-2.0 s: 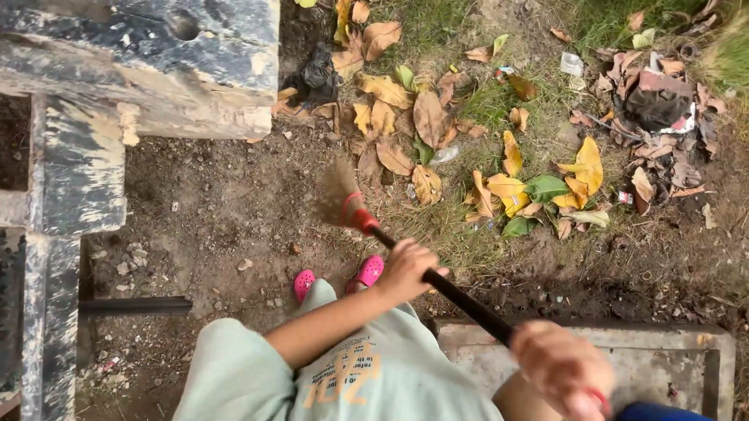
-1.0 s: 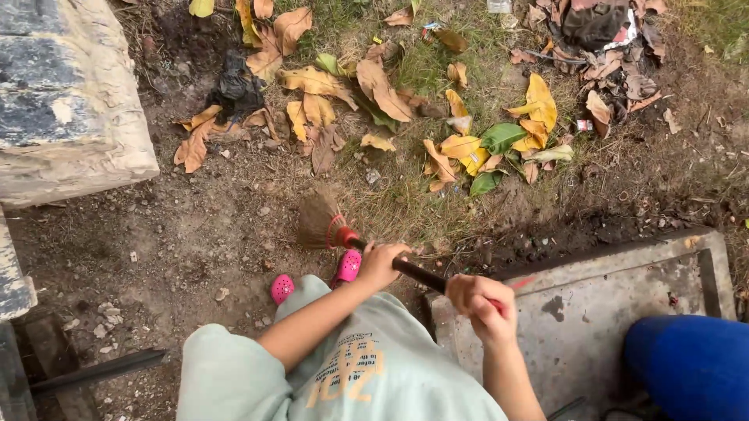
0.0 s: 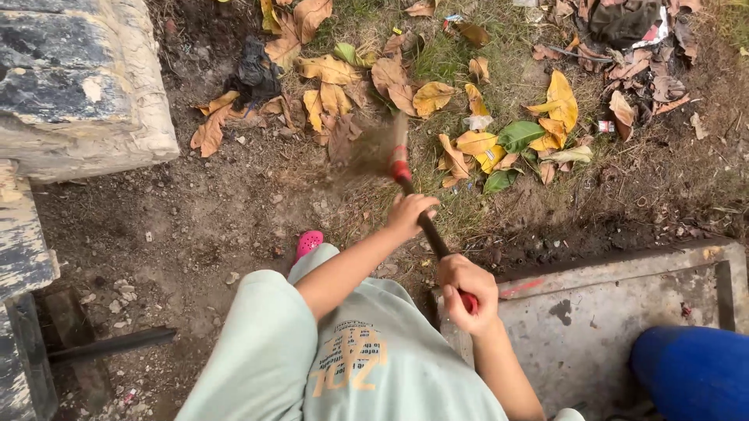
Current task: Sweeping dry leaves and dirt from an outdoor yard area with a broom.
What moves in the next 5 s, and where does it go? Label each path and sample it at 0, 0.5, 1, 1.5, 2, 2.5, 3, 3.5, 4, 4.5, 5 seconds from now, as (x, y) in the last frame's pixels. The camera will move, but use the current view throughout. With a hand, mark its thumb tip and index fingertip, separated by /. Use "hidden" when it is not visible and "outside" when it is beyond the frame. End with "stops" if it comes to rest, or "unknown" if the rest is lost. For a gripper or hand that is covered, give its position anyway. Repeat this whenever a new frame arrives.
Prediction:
straw broom with black handle: (408, 191) (271, 154) (262, 82) (411, 10) (326, 98) (353, 105) (411, 74) (389, 89) (324, 120) (348, 81) outside
heap of dry leaves: (442, 115) (396, 84) (394, 68) (434, 29) (485, 71) (485, 71) (485, 71) (485, 71) (485, 71) (485, 71) (465, 23)
crumpled black plastic bag: (256, 72) (256, 72) (201, 3) outside (395, 11) stops
left hand: (437, 212)/(438, 206) (347, 172)/(344, 163) (308, 118)/(305, 122) (455, 80)/(443, 84) (370, 137)/(367, 137) (410, 154)/(409, 151) (458, 131)/(456, 123) (425, 132)/(433, 119) (369, 152)/(378, 125) (408, 122)/(412, 93) (437, 60)/(443, 17)
right hand: (442, 289)/(453, 297) (442, 201)/(440, 208) (274, 148)/(278, 148) (404, 144)/(417, 149) (371, 140)/(386, 144) (501, 127)/(512, 135) (557, 138)/(551, 160) (483, 125)/(491, 139) (441, 103)/(446, 127) (530, 58)/(515, 91) outside/(528, 28)

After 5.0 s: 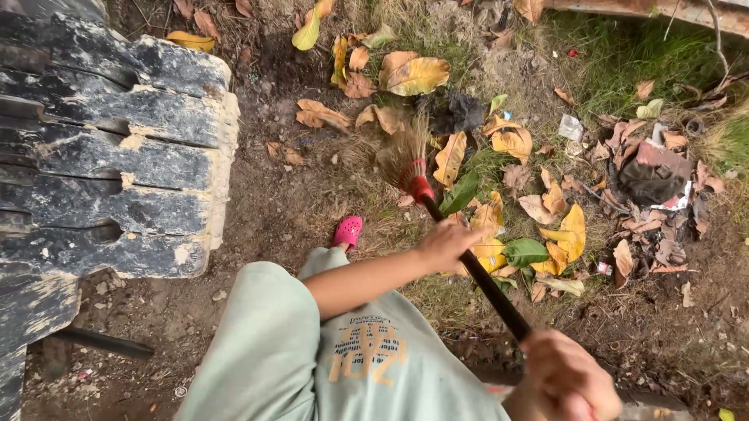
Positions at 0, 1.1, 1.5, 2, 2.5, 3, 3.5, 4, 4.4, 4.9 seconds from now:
straw broom with black handle: (435, 214) (320, 196) (330, 187) (350, 148) (351, 172) (436, 187) (547, 210) (468, 355) (558, 384) outside
heap of dry leaves: (506, 210) (470, 169) (470, 169) (470, 169) (470, 169) (539, 150) (606, 186) (662, 267) (668, 351) (686, 411)
left hand: (471, 254)/(488, 227) (358, 208)/(364, 198) (380, 204)/(384, 189) (389, 181)/(395, 166) (384, 193)/(386, 188) (471, 234)/(472, 226) (522, 251)/(518, 235) (431, 371)/(435, 368) (495, 387)/(502, 384) outside
right hand: (560, 376)/(544, 378) (389, 239)/(397, 249) (466, 264)/(459, 278) (420, 254)/(419, 264) (404, 231)/(412, 244) (545, 348)/(529, 347) (475, 284)/(483, 294) outside outside outside

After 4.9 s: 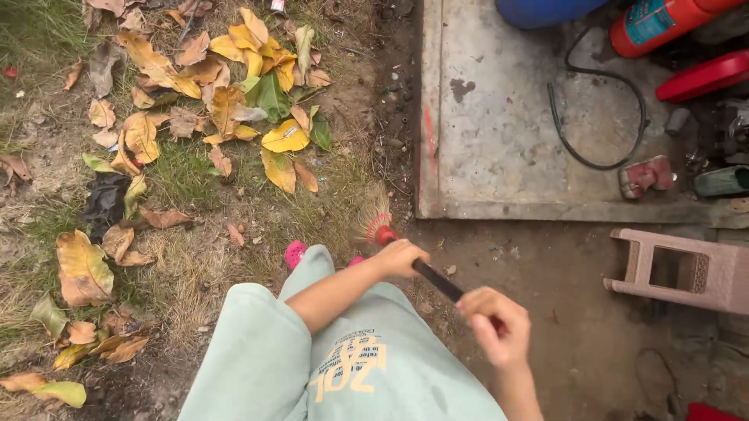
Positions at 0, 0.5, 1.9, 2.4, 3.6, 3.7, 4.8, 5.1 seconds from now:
straw broom with black handle: (400, 249) (321, 138) (268, 3) (267, 172) (318, 211) (298, 203) (295, 158) (350, 148)
heap of dry leaves: (240, 94) (172, 23) (172, 9) (190, 57) stops
left hand: (418, 271)/(416, 266) (365, 188)/(363, 182) (352, 35)/(336, 35) (342, 212)/(335, 203) (348, 258)/(350, 251) (339, 252)/(341, 245) (327, 205)/(330, 201) (386, 197)/(384, 190)
right hand: (481, 317)/(482, 321) (435, 199)/(431, 218) outside (448, 221)/(438, 216) (343, 275)/(344, 284) (358, 291)/(358, 302) (362, 232)/(365, 236) (443, 233)/(443, 242)

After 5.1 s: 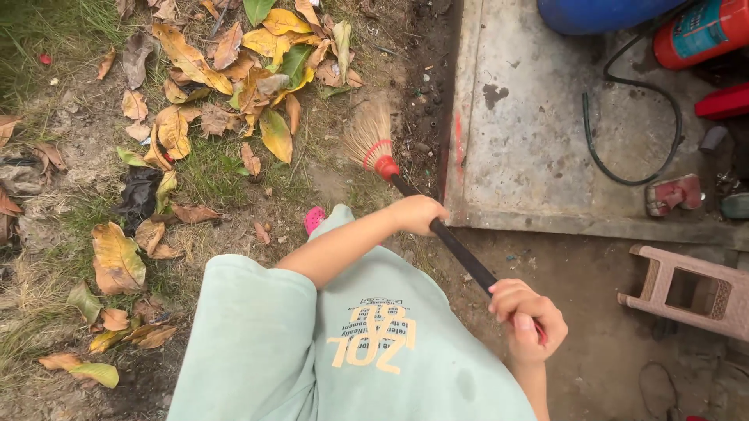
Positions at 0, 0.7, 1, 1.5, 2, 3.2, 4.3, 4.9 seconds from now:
straw broom with black handle: (407, 191) (355, 73) (338, 49) outside outside outside outside outside
heap of dry leaves: (243, 76) outside outside outside outside outside outside hidden
left hand: (432, 232)/(431, 224) (391, 139)/(392, 133) (366, 106)/(367, 102) (420, 42)/(414, 37) outside outside outside outside
right hand: (513, 306)/(511, 313) (461, 123)/(453, 134) (371, 59)/(367, 69) outside outside outside outside outside

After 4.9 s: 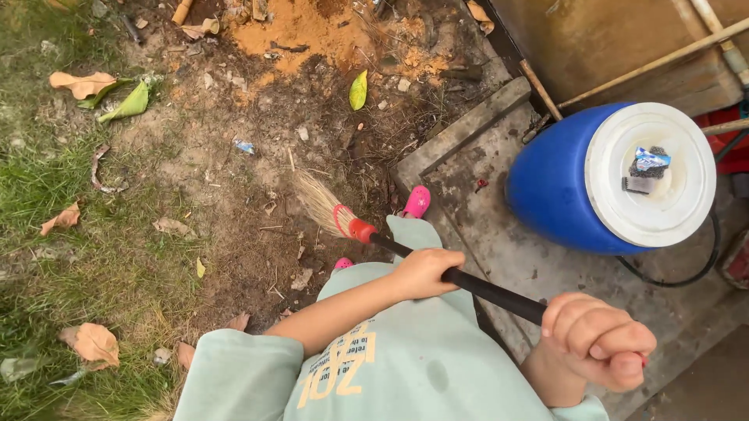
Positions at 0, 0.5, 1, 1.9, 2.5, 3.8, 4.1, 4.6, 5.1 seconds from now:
straw broom with black handle: (391, 246) outside outside outside outside outside outside outside outside
long orange-brown leaf: (480, 15) (480, 15) outside outside outside outside outside outside (259, 60)
left hand: (457, 282)/(450, 271) (570, 44)/(547, 45) (541, 5)/outside (555, 5)/(550, 9) (554, 21)/(551, 21) (550, 2)/(549, 2) outside outside outside
right hand: (632, 361)/(601, 351) (648, 11)/(657, 5) outside outside outside outside outside outside outside

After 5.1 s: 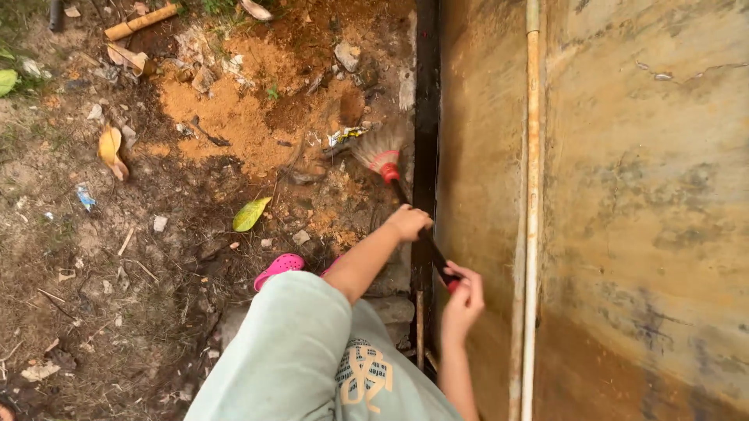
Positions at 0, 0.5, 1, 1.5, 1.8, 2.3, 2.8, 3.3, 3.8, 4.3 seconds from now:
straw broom with black handle: (401, 195) (408, 181) (374, 217) (360, 213) (363, 175) (380, 176) (373, 177) (289, 223) (273, 263) (313, 229)
crumpled yellow and silver wrapper: (344, 137) (324, 132) (263, 119) (239, 128) (239, 128) (239, 128) (239, 128) outside outside hidden
left hand: (421, 239)/(426, 233) (443, 223)/(445, 217) (439, 256)/(434, 245) (417, 244)/(422, 239) (405, 212)/(407, 208) (416, 220)/(417, 211) (418, 223)/(420, 217) (372, 237)/(366, 237) (350, 261)/(348, 257) (375, 236)/(373, 231)
right hand: (475, 283)/(464, 272) (533, 266)/(523, 255) (555, 282)/(541, 273) (517, 271)/(502, 266) (472, 241)/(459, 235) (470, 262)/(459, 256) (501, 264)/(489, 259) (492, 262)/(477, 265) (419, 255)/(408, 257) (403, 262)/(400, 257)

